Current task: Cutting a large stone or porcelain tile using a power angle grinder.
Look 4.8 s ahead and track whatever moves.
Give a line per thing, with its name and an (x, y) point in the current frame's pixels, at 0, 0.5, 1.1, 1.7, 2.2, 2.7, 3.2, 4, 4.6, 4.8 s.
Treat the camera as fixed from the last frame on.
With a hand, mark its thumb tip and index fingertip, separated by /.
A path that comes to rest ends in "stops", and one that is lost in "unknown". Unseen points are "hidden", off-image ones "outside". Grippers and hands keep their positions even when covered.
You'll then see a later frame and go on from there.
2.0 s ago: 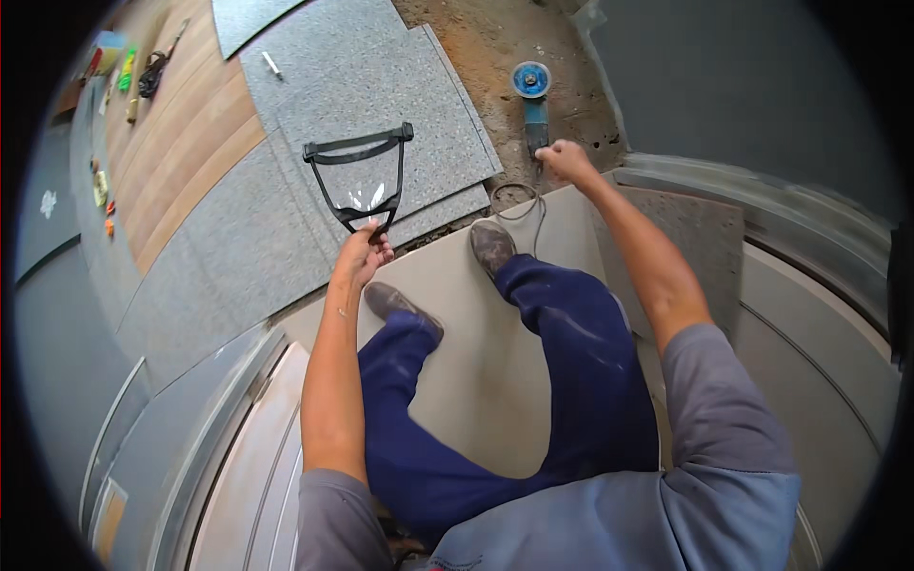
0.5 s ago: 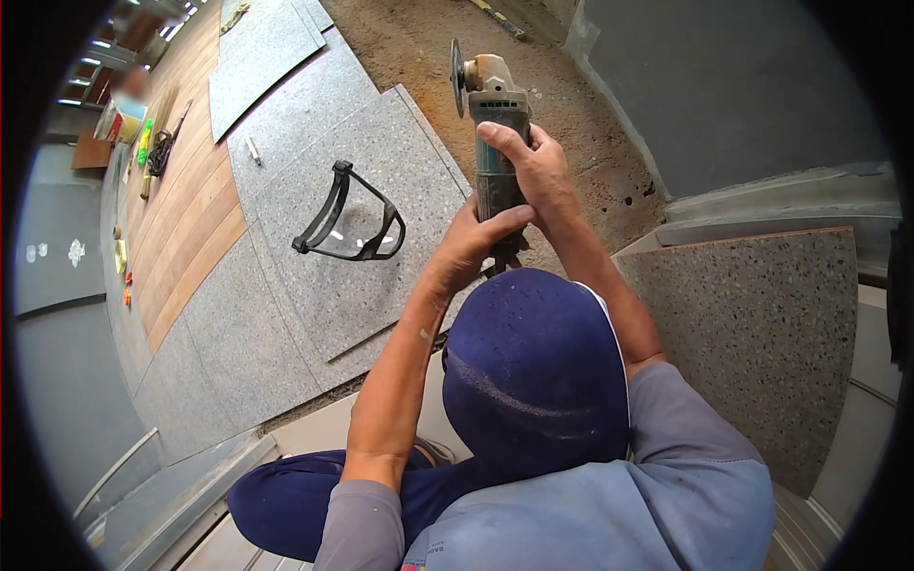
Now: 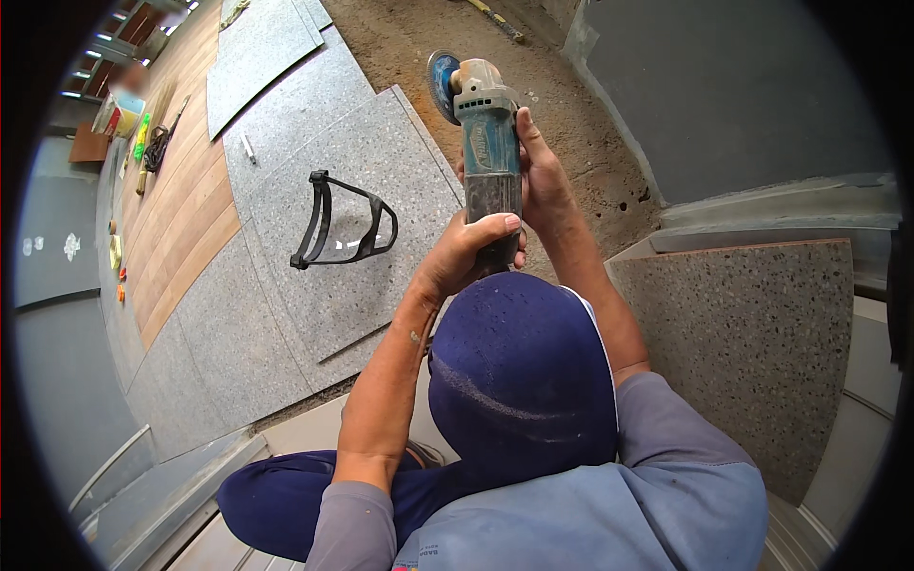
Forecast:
teal angle grinder: (488, 150) (506, 132) (549, 156) (504, 194) (514, 192) (486, 173) (437, 135) (403, 130) stops
clear face shield with black frame: (344, 224) (344, 224) (344, 224) (335, 239) (296, 196) (316, 261) (305, 280) (314, 277) (298, 267) (300, 268)
left hand: (512, 217)/(518, 222) (542, 214)/(510, 194) (352, 238)/(394, 256) (363, 250)/(378, 249) (290, 244)/(305, 242) (301, 338)/(325, 296) (306, 357)/(327, 314) (311, 365)/(331, 317) (310, 348)/(324, 288) (285, 355)/(321, 300)
right hand: (532, 111)/(474, 128) (501, 155)/(504, 176) (537, 173)/(529, 179) (495, 212)/(498, 219) (506, 214)/(508, 218) (482, 190)/(490, 194) (426, 147)/(440, 149) (390, 144)/(408, 142) stops

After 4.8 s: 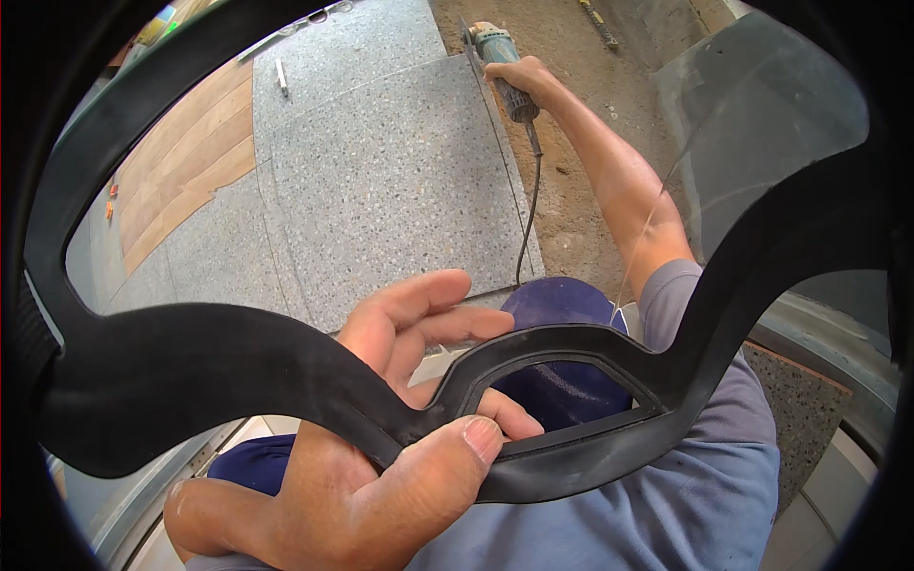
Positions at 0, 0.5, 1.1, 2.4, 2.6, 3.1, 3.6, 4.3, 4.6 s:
teal angle grinder: (504, 69) (506, 69) (510, 76) (522, 114) (520, 107) (515, 99) (504, 76) (515, 99) (510, 88)
clear face shield with black frame: (450, 236) (460, 240) (476, 271) (515, 282) (516, 279) (514, 273) (517, 264) (525, 282) (533, 282)
left hand: (455, 473)/(437, 289) (507, 472)/(450, 286) (553, 461)/(451, 324) (590, 460)/(478, 324) (586, 457)/(476, 320) (585, 447)/(477, 317) (617, 451)/(493, 303) (597, 448)/(487, 329) (598, 470)/(503, 318)

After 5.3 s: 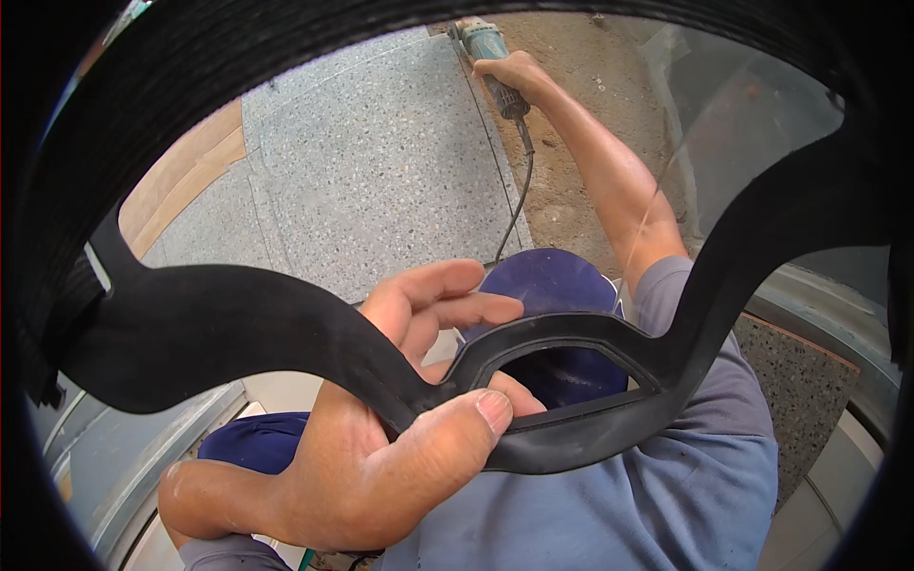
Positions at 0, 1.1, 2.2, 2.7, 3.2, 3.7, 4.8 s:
teal angle grinder: (491, 67) (493, 69) (495, 75) (496, 78) (498, 84) (499, 86) (501, 91)
clear face shield with black frame: (464, 214) (448, 158) (434, 167) (452, 170) (464, 187) stops
left hand: (512, 397)/(454, 281) (470, 302)/(450, 229) (460, 298)/(449, 237) (479, 304)/(463, 240) (487, 315)/(471, 248) stops
right hand: (475, 72)/(489, 77) (472, 77)/(491, 81) (475, 82)/(493, 88) (476, 84)/(496, 88) (477, 89)/(498, 93) (477, 93)/(500, 94) (480, 98)/(500, 101)

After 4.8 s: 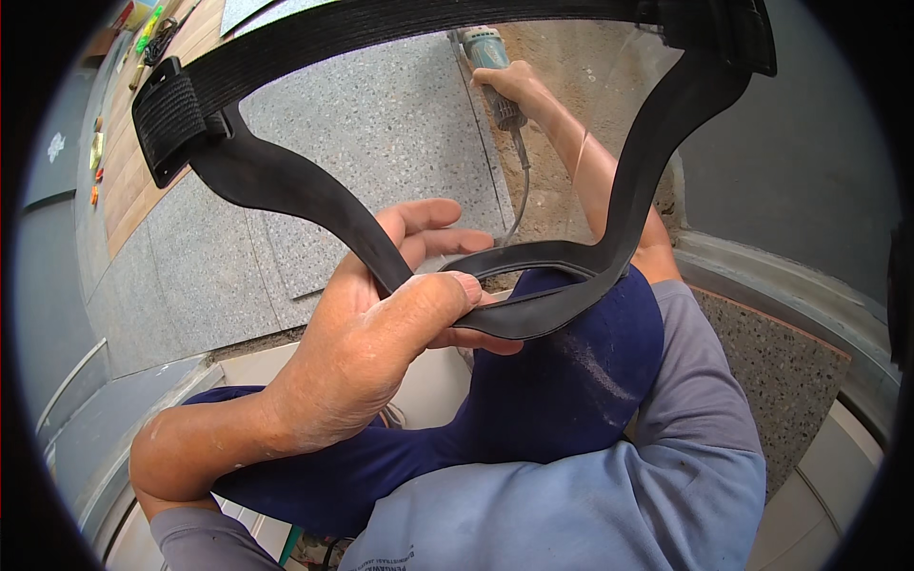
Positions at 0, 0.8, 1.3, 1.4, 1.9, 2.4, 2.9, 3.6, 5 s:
clear face shield with black frame: (454, 151) (458, 157) (459, 158) (458, 158) (456, 151) (468, 153) (461, 191) (469, 270) (448, 247)
left hand: (471, 273)/(455, 219) (477, 279)/(459, 223) (474, 281)/(459, 227) (473, 281)/(457, 226) (471, 262)/(459, 213) (484, 263)/(472, 214) (490, 343)/(473, 238) (539, 490)/(472, 331) (479, 454)/(449, 297)
right hand: (470, 82)/(490, 87) (471, 86)/(493, 89) (472, 88)/(495, 92) (473, 90)/(497, 94) (477, 91)/(496, 96) (477, 91)/(495, 97) (480, 92)/(495, 97) (477, 91)/(494, 98) (479, 98)/(499, 104)

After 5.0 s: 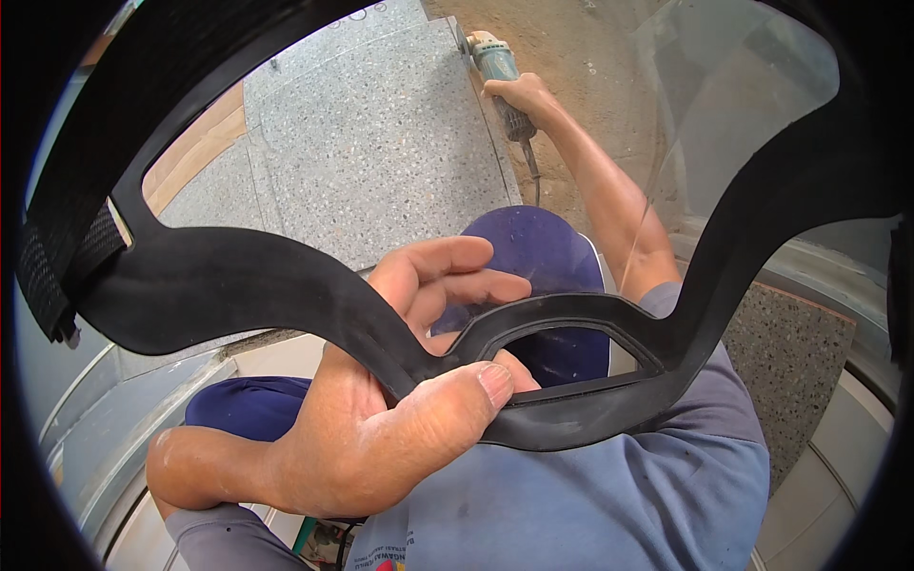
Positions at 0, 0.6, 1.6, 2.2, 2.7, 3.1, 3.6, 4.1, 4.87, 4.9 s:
teal angle grinder: (501, 84) (504, 88) (505, 95) (507, 100) (508, 104) (509, 106) (510, 110) (512, 114) (517, 119) (517, 120)
clear face shield with black frame: (464, 200) (465, 203) (467, 204) (468, 207) (469, 211) (468, 214) (468, 220) stops
left hand: (498, 380)/(464, 256) (502, 378)/(465, 256) (500, 386)/(464, 258) (497, 385)/(462, 258) (501, 387)/(456, 260) (503, 393)/(454, 262) (506, 400)/(454, 264) stops
right hand: (484, 92)/(503, 98) (486, 97)/(505, 102) (490, 104)/(505, 109) (490, 107)/(507, 111) (492, 115)/(507, 116) (494, 118)/(509, 119) (496, 122)/(510, 122) (498, 127)/(512, 126) (500, 132)/(514, 133) (500, 132)/(515, 133)

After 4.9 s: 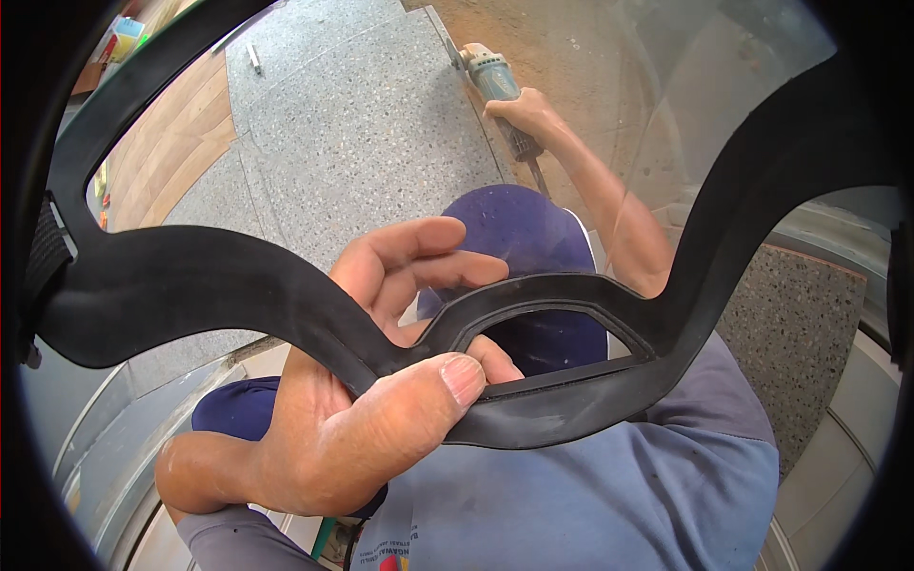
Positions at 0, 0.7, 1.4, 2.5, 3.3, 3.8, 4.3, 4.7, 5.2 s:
teal angle grinder: (503, 100) (505, 106) (505, 106) (508, 114) (510, 121) (511, 124) (512, 125) (513, 130) (515, 135)
clear face shield with black frame: (440, 188) (434, 196) (439, 227) (444, 248) (436, 261) (435, 267) (434, 269) (437, 280) (445, 285)
left hand: (485, 368)/(436, 238) (488, 384)/(433, 249) (502, 423)/(441, 273) (496, 442)/(435, 290) (474, 455)/(422, 298) (476, 464)/(425, 304) (477, 462)/(426, 305) (518, 495)/(429, 301) (484, 477)/(424, 320)
right hand: (487, 114)/(502, 114) (492, 122)/(507, 121) (491, 121)/(507, 120) (494, 131)/(508, 126) (495, 139)/(510, 132) (495, 141)/(510, 135) (496, 144)/(512, 138) (500, 149)/(515, 145) (503, 154)/(518, 150)

